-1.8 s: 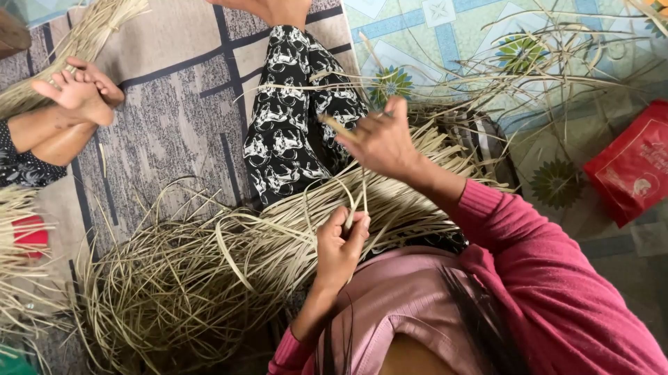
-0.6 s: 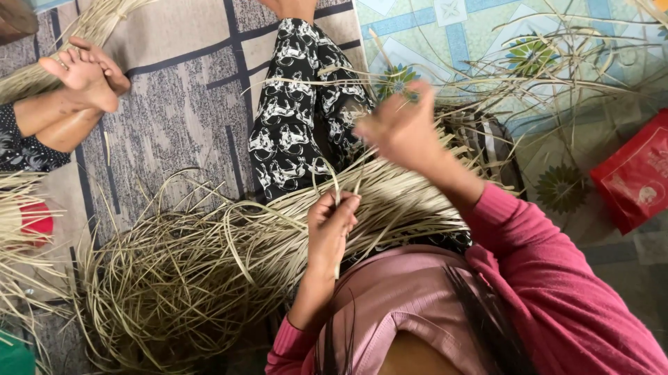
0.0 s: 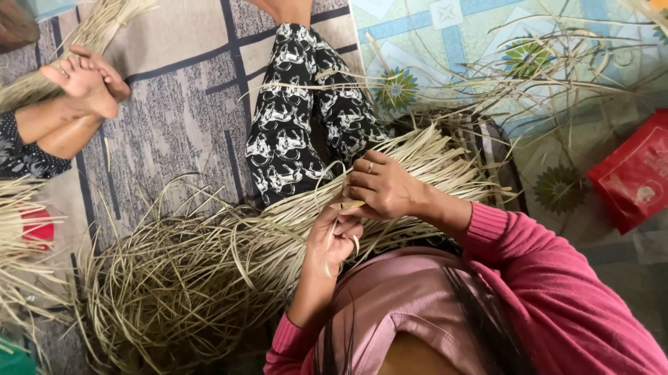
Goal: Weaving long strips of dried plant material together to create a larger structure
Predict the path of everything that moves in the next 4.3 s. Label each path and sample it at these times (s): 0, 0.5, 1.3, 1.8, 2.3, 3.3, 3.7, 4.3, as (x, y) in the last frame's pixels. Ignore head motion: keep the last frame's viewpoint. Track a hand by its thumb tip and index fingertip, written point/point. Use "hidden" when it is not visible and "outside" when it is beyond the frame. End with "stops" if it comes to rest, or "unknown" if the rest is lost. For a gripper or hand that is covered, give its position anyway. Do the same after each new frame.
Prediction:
flat bamboo scraper: (353, 204) (363, 179) (353, 174) (387, 90) (448, 109) (349, 179) (355, 164) (396, 85)
long dried leaf strip: (339, 214) (356, 201) (351, 207) (370, 203) (352, 189) (348, 198) (348, 196) (358, 187)
left hand: (346, 203)/(344, 202) (363, 201)/(360, 207) (364, 213)/(357, 217) (387, 228)/(384, 227) (367, 194)/(366, 192) (363, 200)/(361, 211) (368, 200)/(369, 201) (368, 212)/(367, 208)
right hand: (343, 215)/(351, 194) (352, 174)/(365, 167) (374, 168)/(375, 163) (392, 95)/(400, 106) (446, 117)/(441, 124) (343, 188)/(363, 176) (343, 164)/(353, 154) (398, 65)/(403, 36)

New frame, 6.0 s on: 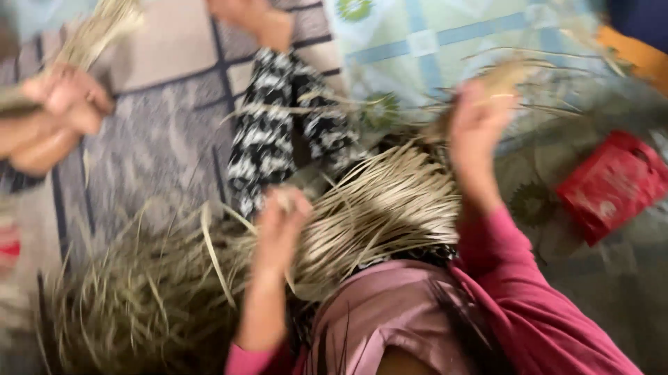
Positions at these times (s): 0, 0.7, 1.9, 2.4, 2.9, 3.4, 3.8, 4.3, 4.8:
flat bamboo scraper: (482, 96) (332, 186) (461, 150) (451, 163) (437, 138) (376, 187) (423, 159) (430, 147) (432, 93)
long dried leaf strip: (290, 203) (184, 153) (218, 224) (213, 255) hidden hidden hidden hidden hidden
long dried leaf strip: (297, 109) (297, 109) (297, 109) (297, 109) (297, 109) (297, 109) (312, 90) (311, 108) (381, 130)
left hand: (300, 203)/(302, 204) (166, 138)/(152, 102) unknown
right hand: (467, 90)/(472, 84) (311, 196)/(294, 184) (451, 179)/(447, 168) (452, 181)/(447, 177) (427, 157)/(437, 162) (385, 191)/(382, 182) (414, 163)/(404, 148) (419, 143)/(405, 151) (412, 92)/(411, 93)

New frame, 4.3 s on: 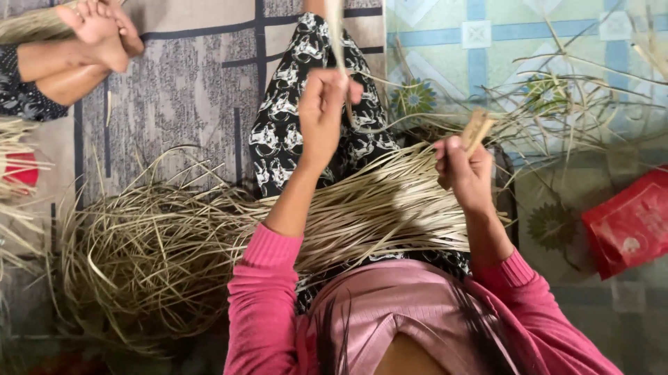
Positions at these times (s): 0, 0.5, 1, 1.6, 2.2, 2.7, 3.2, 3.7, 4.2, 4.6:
flat bamboo scraper: (468, 144) (483, 84) (471, 92) (424, 114) (522, 72) (509, 99) (562, 85) (546, 96) (433, 149) (437, 158)
long dried leaf strip: (344, 89) (413, 121) (437, 130) (403, 133) (409, 121) (369, 135) (286, 98) (177, 131) (204, 25) (400, 87)
left hand: (343, 79)/(348, 79) (390, 139)/(392, 135) (423, 136)/(425, 133) (407, 142)/(404, 131) (395, 145)/(400, 131) (303, 167)/(310, 156) (135, 72)/(146, 64) (146, 47)/(143, 42) (120, 59)/(128, 57) (397, 79)/(397, 86)
right hand: (456, 138)/(439, 146) (461, 81)/(458, 82) (453, 92)/(463, 112) (418, 94)/(416, 64) (517, 52)/(500, 73) (542, 60)/(515, 82) (599, 61)/(575, 59) (563, 70)/(530, 61) (432, 132)/(409, 149) (432, 143)/(407, 148)

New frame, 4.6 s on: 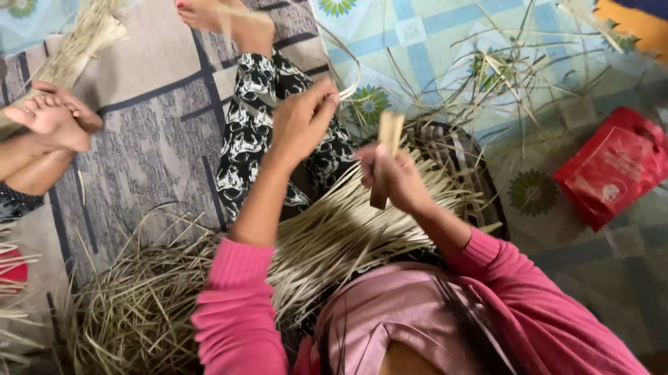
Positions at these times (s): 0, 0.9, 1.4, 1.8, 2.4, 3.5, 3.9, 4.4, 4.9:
flat bamboo scraper: (385, 159) (347, 117) (376, 71) (310, 131) (329, 140) (319, 115) (357, 67) (398, 47) (324, 133)
long dried leaf strip: (344, 92) (342, 147) (339, 105) (334, 104) (317, 145) (333, 140) (349, 134) (356, 131) (328, 149)
left hand: (328, 91)/(330, 97) (328, 163)/(324, 161) (310, 139)/(305, 146) (312, 151)/(305, 147) (324, 152)/(316, 152) (331, 159)/(331, 157) (337, 181)/(340, 184) (338, 168)/(339, 174) (328, 161)/(328, 153)
right hand: (377, 147)/(354, 156) (345, 121)/(356, 119) (368, 68)/(384, 47) (301, 141)/(316, 138) (316, 137)/(311, 151) (303, 126)/(325, 125) (348, 67)/(365, 88) (389, 53)/(397, 53) (319, 148)/(322, 142)

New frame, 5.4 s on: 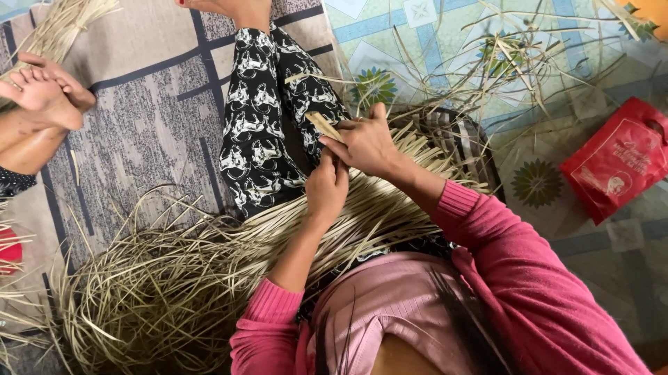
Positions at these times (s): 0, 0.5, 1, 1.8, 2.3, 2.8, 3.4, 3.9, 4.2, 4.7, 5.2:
flat bamboo scraper: (327, 129) (355, 81) (501, 12) (341, 180) (325, 123) outside (338, 146) (320, 155) (321, 140) (409, 22) (407, 37)
long dried leaf strip: (336, 149) (357, 144) (397, 121) (362, 121) (332, 165) (365, 124) (327, 165) (329, 164) (336, 171) (370, 143) (337, 134)
left hand: (340, 162)/(338, 153) (351, 179)/(352, 183) (307, 203)/(314, 211) (336, 184)/(336, 193) (332, 181)/(333, 180) (333, 214)/(345, 224) (334, 181)/(331, 174) (340, 181)/(330, 177) (339, 186)/(336, 184) (335, 224)/(335, 221) (289, 185)/(290, 187)
right hand: (322, 140)/(343, 141) (346, 80)/(355, 63) (491, 14)/(495, 32) (328, 185)/(343, 168) (309, 124)/(308, 106) (429, 4)/(439, 26) (327, 155)/(318, 153) (318, 165)/(338, 160) (315, 152)/(333, 144) (392, 38)/(414, 45) (393, 47)/(406, 54)

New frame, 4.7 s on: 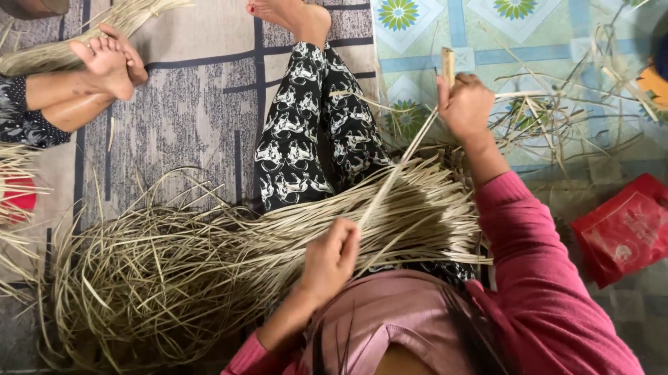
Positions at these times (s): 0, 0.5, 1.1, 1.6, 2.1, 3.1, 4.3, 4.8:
flat bamboo scraper: (449, 71) (450, 81) (346, 173) (338, 172) (418, 83) (341, 174) (358, 151) (336, 161)
long dried leaf strip: (399, 167) (372, 152) (347, 192) (349, 190) (385, 176) (350, 197) (352, 168) (347, 189)
left hand: (358, 232)/(358, 229) (317, 190)/(317, 192) (353, 202)/(350, 194) (353, 202)/(353, 192) (359, 241)/(366, 246) (353, 208)/(359, 209) (351, 176)/(345, 170) (346, 198)/(348, 199)
right hand: (431, 81)/(449, 91) (437, 87)/(445, 96) (343, 185)/(350, 180) (333, 179)/(351, 177) (403, 84)/(414, 63) (336, 182)/(352, 179) (345, 156)/(364, 168) (326, 168)/(345, 168)

